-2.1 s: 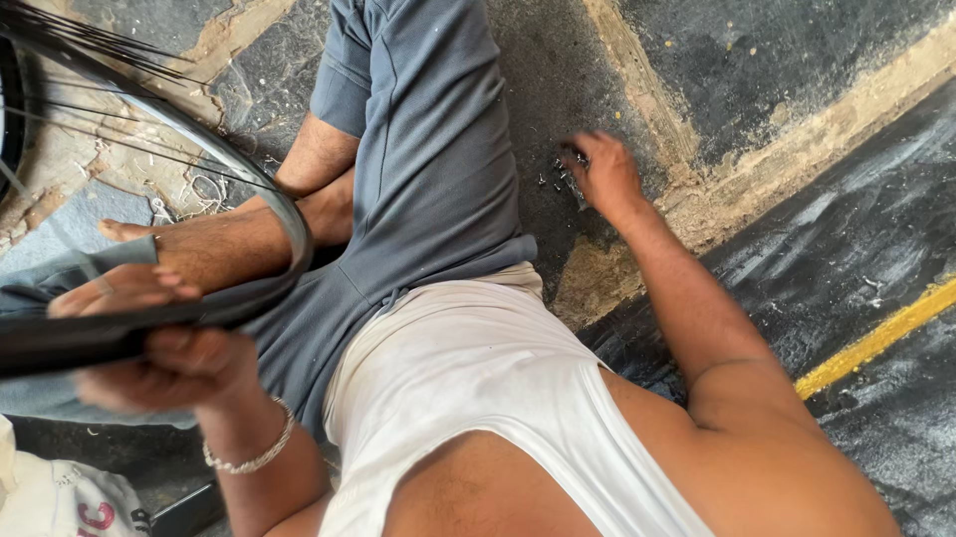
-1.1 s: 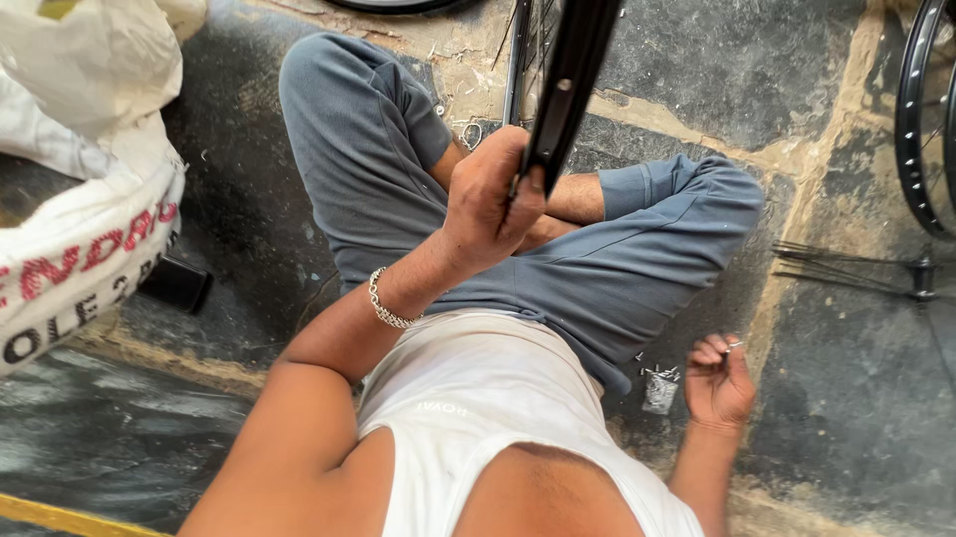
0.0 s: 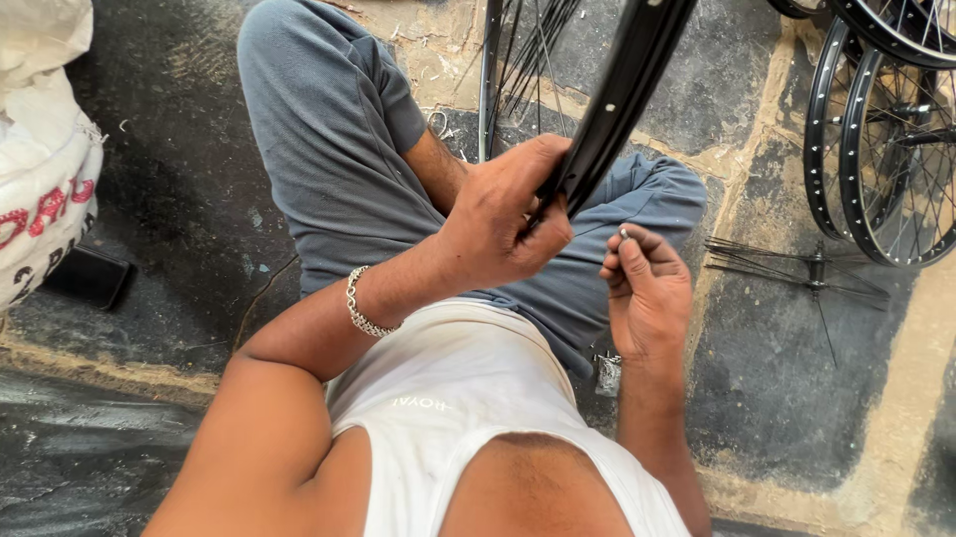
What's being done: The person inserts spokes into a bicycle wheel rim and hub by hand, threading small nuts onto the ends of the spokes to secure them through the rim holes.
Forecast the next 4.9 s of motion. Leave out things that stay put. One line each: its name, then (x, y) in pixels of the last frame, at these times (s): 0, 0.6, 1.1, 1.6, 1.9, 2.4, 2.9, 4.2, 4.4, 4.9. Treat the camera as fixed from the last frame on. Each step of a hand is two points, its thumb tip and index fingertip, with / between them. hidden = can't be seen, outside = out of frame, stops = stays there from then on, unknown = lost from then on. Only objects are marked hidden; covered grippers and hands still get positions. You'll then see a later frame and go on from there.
black bicycle wheel with hub and loose spokes: (597, 90) (600, 80) (596, 65) (603, 59) (625, 24) outside outside outside outside outside
small silver spoke nut: (623, 233) (581, 205) (572, 197) hidden hidden hidden hidden hidden hidden hidden
left hand: (558, 205)/(581, 154) (565, 208)/(576, 169) (563, 210)/(579, 170) (569, 211)/(582, 174) (561, 207)/(569, 176) (578, 201)/(583, 163) (540, 179)/(574, 158) (564, 209)/(568, 199) (575, 209)/(572, 202) (578, 212)/(578, 204)
right hand: (630, 242)/(625, 230) (574, 214)/(600, 207) (573, 209)/(591, 198) (584, 197)/(591, 186) (595, 198)/(607, 173) (621, 209)/(641, 191) (620, 235)/(643, 225) (628, 245)/(641, 233) (626, 248)/(642, 228) (634, 250)/(653, 222)

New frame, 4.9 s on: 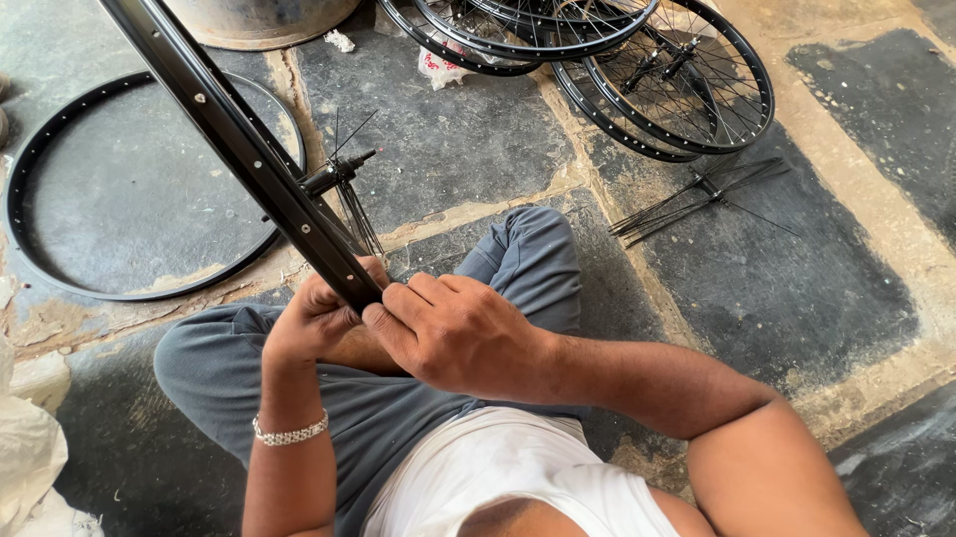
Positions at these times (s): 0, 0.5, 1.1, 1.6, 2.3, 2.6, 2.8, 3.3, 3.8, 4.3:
black bicycle wheel with hub and loose spokes: (254, 157) (285, 189) (323, 216) (301, 229) (340, 209) (331, 221) (334, 229) (305, 235) (272, 227) (249, 245)
left hand: (366, 324)/(374, 315) (378, 316)/(375, 305) (398, 287)/(410, 262) (388, 262)/(398, 239) (439, 275)/(422, 270) (387, 260)/(406, 257) (387, 266)/(404, 262) (380, 243)/(398, 230) (414, 253)/(426, 240) (427, 243)/(432, 228)
right hand: (386, 328)/(375, 305) (476, 311)/(479, 304) (489, 303)/(473, 294) (434, 248)/(427, 257) (410, 231)/(408, 235) (417, 234)/(412, 231) (432, 238)/(429, 234) (455, 254)/(457, 247) (441, 256)/(448, 245) (446, 248)/(448, 240)

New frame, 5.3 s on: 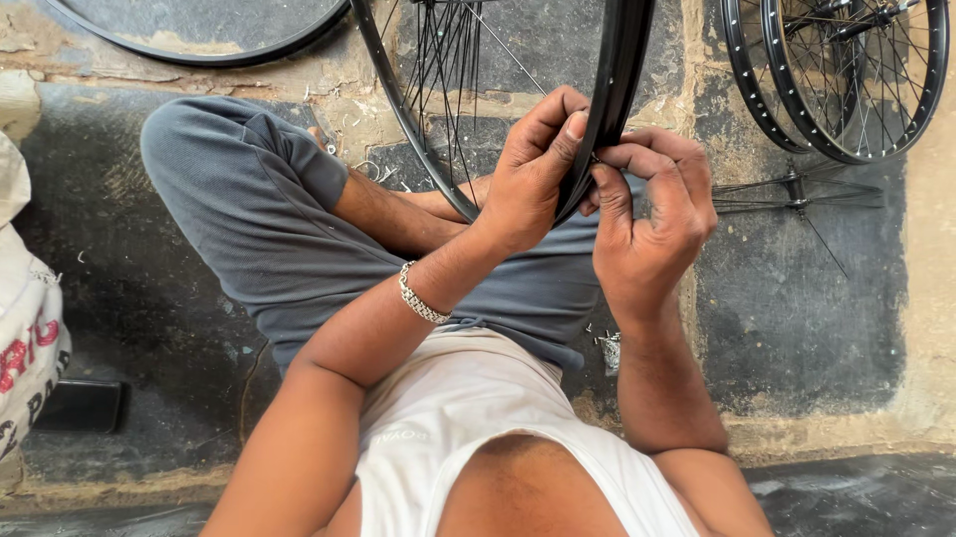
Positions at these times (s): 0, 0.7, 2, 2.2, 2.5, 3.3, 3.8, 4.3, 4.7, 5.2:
black bicycle wheel with hub and loose spokes: (515, 75) (523, 46) outside outside outside outside outside outside (524, 3) outside
left hand: (575, 118)/(593, 131) (579, 131)/(590, 130) (513, 180)/(522, 169) (498, 190)/(512, 164) (511, 195)/(501, 175) (518, 201)/(524, 188) (519, 197)/(529, 188) (523, 204)/(535, 191) (519, 204)/(537, 181) (525, 202)/(539, 183)
right hand: (592, 158)/(609, 149) (592, 168)/(612, 153) (556, 201)/(596, 167) (555, 217)/(553, 196) (543, 232)/(546, 202) (537, 224)/(549, 201) (539, 226)/(549, 195) (538, 224)/(555, 199) (544, 227)/(553, 203) (547, 221)/(558, 206)

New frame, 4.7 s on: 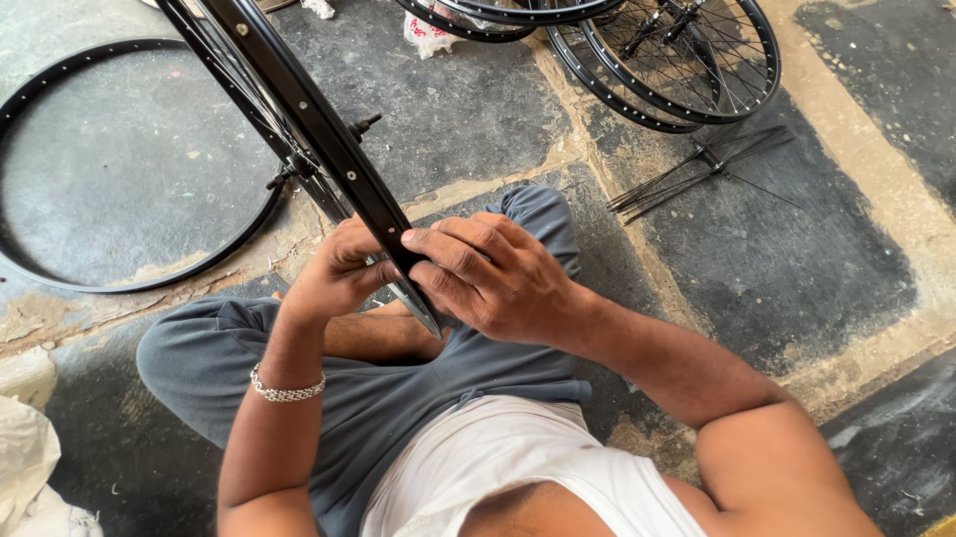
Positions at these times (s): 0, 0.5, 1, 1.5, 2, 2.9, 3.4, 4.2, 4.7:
black bicycle wheel with hub and loose spokes: (321, 149) (319, 148) (313, 144) (320, 136) (324, 148) (335, 148) (348, 159) (392, 172) (383, 200)
left hand: (410, 275)/(416, 252) (413, 272)/(416, 253) (421, 263)/(424, 247) (424, 256)/(421, 246) (423, 259)/(424, 246) (444, 237)/(440, 232) (410, 227)/(401, 205) (350, 195)/(349, 211) (372, 222)/(364, 235)
right hand: (418, 284)/(412, 263) (426, 278)/(426, 263) (423, 276)/(425, 258) (424, 264)/(433, 250) (455, 289)/(444, 249) (482, 278)/(440, 272) (489, 260)/(451, 263) (476, 220)/(445, 241) (425, 321)/(416, 288)

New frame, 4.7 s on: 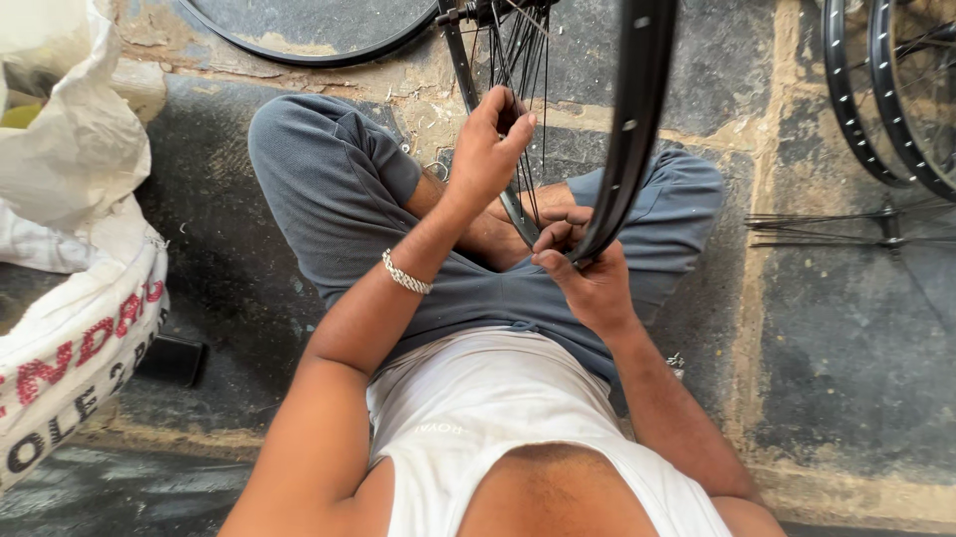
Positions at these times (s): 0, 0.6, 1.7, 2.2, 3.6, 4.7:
black bicycle wheel with hub and loose spokes: (568, 97) (487, 93) (491, 87) (565, 82) (542, 85) (546, 159)
left hand: (534, 113)/(516, 122) (488, 150)/(501, 136) (497, 135)/(504, 128) (508, 123)/(520, 111) (583, 132)/(571, 150) (516, 133)/(535, 114)
right hand: (539, 256)/(545, 214) (535, 119)/(527, 98) (516, 101)/(521, 97) (516, 97)/(517, 84) (587, 253)/(613, 207) (641, 357)/(648, 340)

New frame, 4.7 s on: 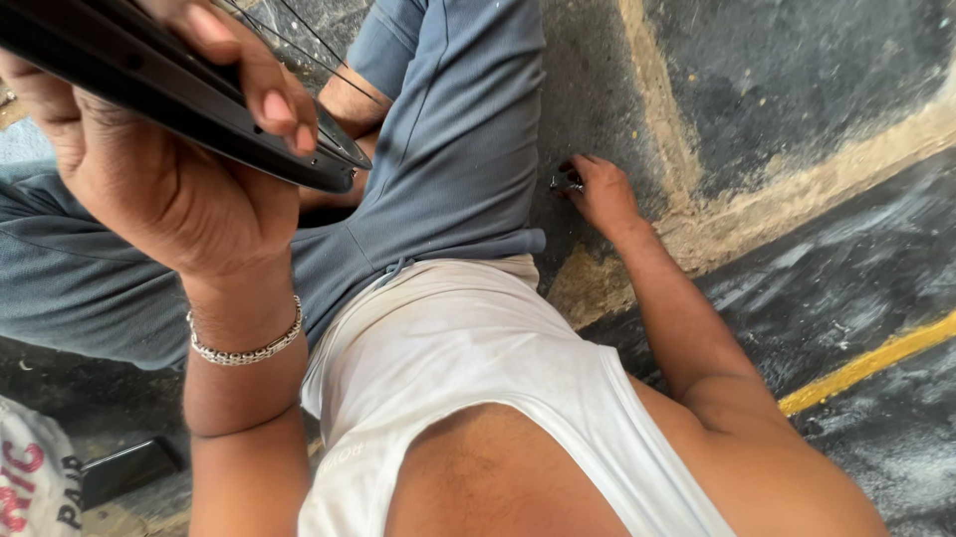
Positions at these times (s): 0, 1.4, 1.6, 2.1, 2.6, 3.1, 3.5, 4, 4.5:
black bicycle wheel with hub and loose spokes: (187, 82) (251, 65) (255, 104) (213, 70) (156, 76) (112, 61) (65, 43) (29, 34) (3, 10)
small silver spoke nut: hidden hidden hidden hidden outside (221, 119) hidden hidden hidden
left hand: (82, 74)/(78, 19) (133, 11)/outside (144, 51)/(158, 2) (146, 59)/(181, 28) (175, 81)/(236, 59) (183, 87)/(236, 74) (177, 103)/(215, 69) (175, 102)/(241, 86) (138, 56)/(227, 54)
right hand: (568, 189)/(567, 167) (571, 170)/(575, 157) (580, 161)/(581, 149) (563, 156)/(565, 146) (544, 10)/outside (244, 137)/(237, 117) (220, 148)/(183, 138) (256, 139)/(237, 130) (221, 145)/(212, 106)

